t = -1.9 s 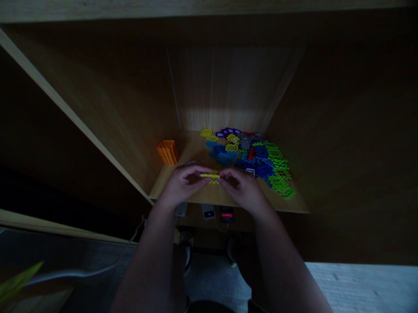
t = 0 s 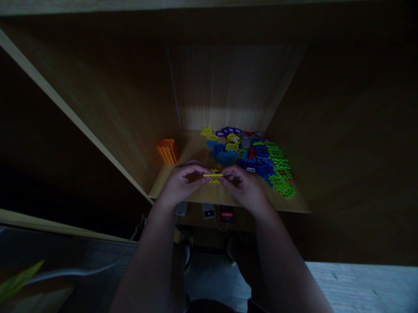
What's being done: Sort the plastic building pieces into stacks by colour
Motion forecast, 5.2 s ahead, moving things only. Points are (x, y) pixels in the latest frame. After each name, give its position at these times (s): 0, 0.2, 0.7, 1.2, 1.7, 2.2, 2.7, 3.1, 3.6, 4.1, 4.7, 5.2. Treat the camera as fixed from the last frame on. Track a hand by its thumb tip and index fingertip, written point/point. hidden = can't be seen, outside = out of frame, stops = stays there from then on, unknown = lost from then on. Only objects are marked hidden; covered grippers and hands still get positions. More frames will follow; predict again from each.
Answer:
left hand: (212, 179)/(210, 176) (212, 179)/(211, 176) (212, 179)/(211, 176) (212, 182)/(214, 179) (211, 180)/(213, 176) (209, 179)/(215, 177) (208, 178)/(215, 177) (204, 173)/(206, 162) (210, 183)/(208, 165) (210, 182)/(211, 167) stops

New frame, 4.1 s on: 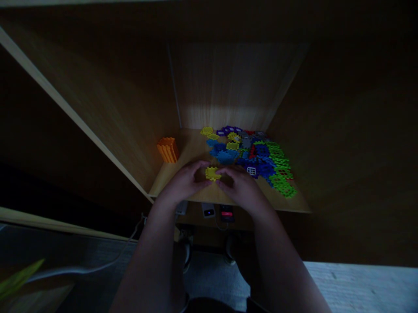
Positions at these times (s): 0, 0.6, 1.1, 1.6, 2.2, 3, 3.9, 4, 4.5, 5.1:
yellow square toothed piece: (233, 145) (233, 145) (233, 145) (233, 145) (233, 145) (233, 145) (231, 146) (230, 145) (230, 150) (222, 170)
left hand: (211, 182)/(211, 166) (210, 182)/(212, 168) (211, 181)/(212, 168) (209, 182)/(211, 167) (205, 181)/(211, 167) (205, 182)/(211, 166) (210, 178)/(209, 164) (209, 178)/(209, 164) (203, 167)/(204, 162) (213, 173)/(213, 169)
right hand: (219, 181)/(216, 176) (218, 181)/(215, 173) (218, 181)/(215, 174) (218, 182)/(215, 173) (218, 181)/(215, 172) (218, 182)/(215, 171) (234, 158)/(229, 157) (233, 158)/(229, 158) (237, 156)/(236, 153) (226, 174)/(225, 171)

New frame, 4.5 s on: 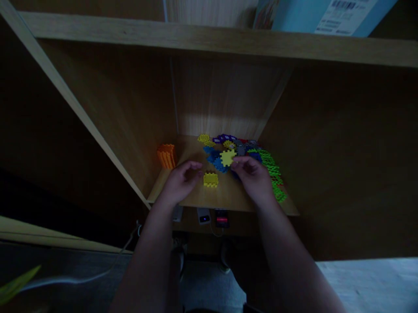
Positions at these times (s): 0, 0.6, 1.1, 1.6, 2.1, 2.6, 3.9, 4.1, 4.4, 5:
yellow square toothed piece: (228, 157) (219, 176) (220, 178) (216, 181) (219, 182) (218, 179) (214, 175) stops
left hand: (202, 172)/(202, 168) (212, 178)/(211, 175) (215, 182)/(214, 175) (216, 185)/(214, 181) (216, 185)/(215, 182) (214, 182)/(214, 181) (212, 184)/(213, 166) (213, 184)/(213, 169) (214, 185)/(211, 169) (211, 189)/(207, 168)
right hand: (234, 163)/(232, 160) (224, 180)/(223, 177) (221, 184)/(224, 182) (222, 184)/(219, 180) (220, 185)/(218, 180) (219, 184)/(219, 179) stops

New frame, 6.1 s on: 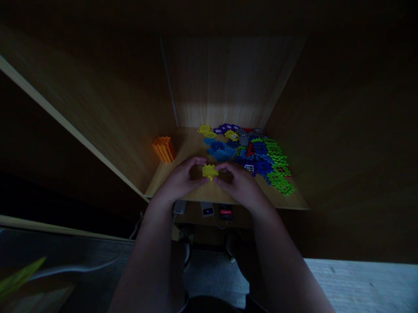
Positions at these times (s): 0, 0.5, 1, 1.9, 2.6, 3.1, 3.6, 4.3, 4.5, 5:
yellow toothed piece with white window: (231, 135) (231, 135) (231, 135) (229, 135) (228, 156) (218, 161) (210, 158) (211, 163) stops
left hand: (209, 179)/(207, 163) (209, 179)/(207, 163) (209, 180)/(207, 162) (208, 176)/(206, 162) (205, 163)/(203, 158) (217, 175)/(214, 164) (205, 162)/(206, 164) (205, 164)/(206, 163) (208, 167)/(208, 164) (204, 166)/(200, 159)
right hand: (215, 179)/(215, 172) (216, 179)/(215, 172) (215, 177)/(215, 171) (229, 148)/(225, 149) (231, 158)/(239, 152) (222, 166)/(227, 157) (217, 172)/(214, 159) (216, 173)/(216, 165) (217, 173)/(217, 165) (219, 173)/(217, 168)

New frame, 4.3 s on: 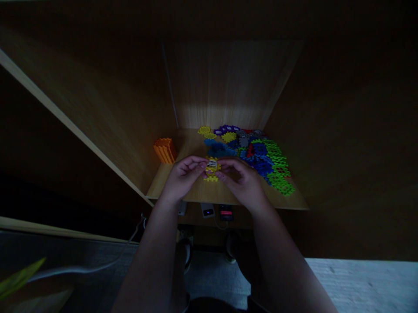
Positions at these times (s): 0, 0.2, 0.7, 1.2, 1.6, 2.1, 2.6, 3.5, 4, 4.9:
left hand: (207, 165)/(207, 164) (210, 167)/(209, 164) (205, 167)/(201, 160) (212, 182)/(208, 161) (211, 180)/(208, 162) (211, 181)/(208, 162) (210, 180)/(208, 162) (211, 180)/(209, 163) (211, 180)/(208, 163) (208, 169)/(206, 160)

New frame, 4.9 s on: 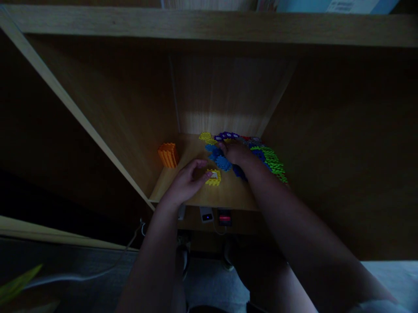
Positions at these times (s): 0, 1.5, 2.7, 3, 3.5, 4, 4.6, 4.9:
left hand: (210, 174)/(208, 165) (215, 180)/(213, 171) (216, 183)/(206, 159) (215, 185)/(210, 162) (212, 184)/(210, 165) (213, 183)/(211, 165) (213, 180)/(210, 164) (210, 174)/(207, 163)

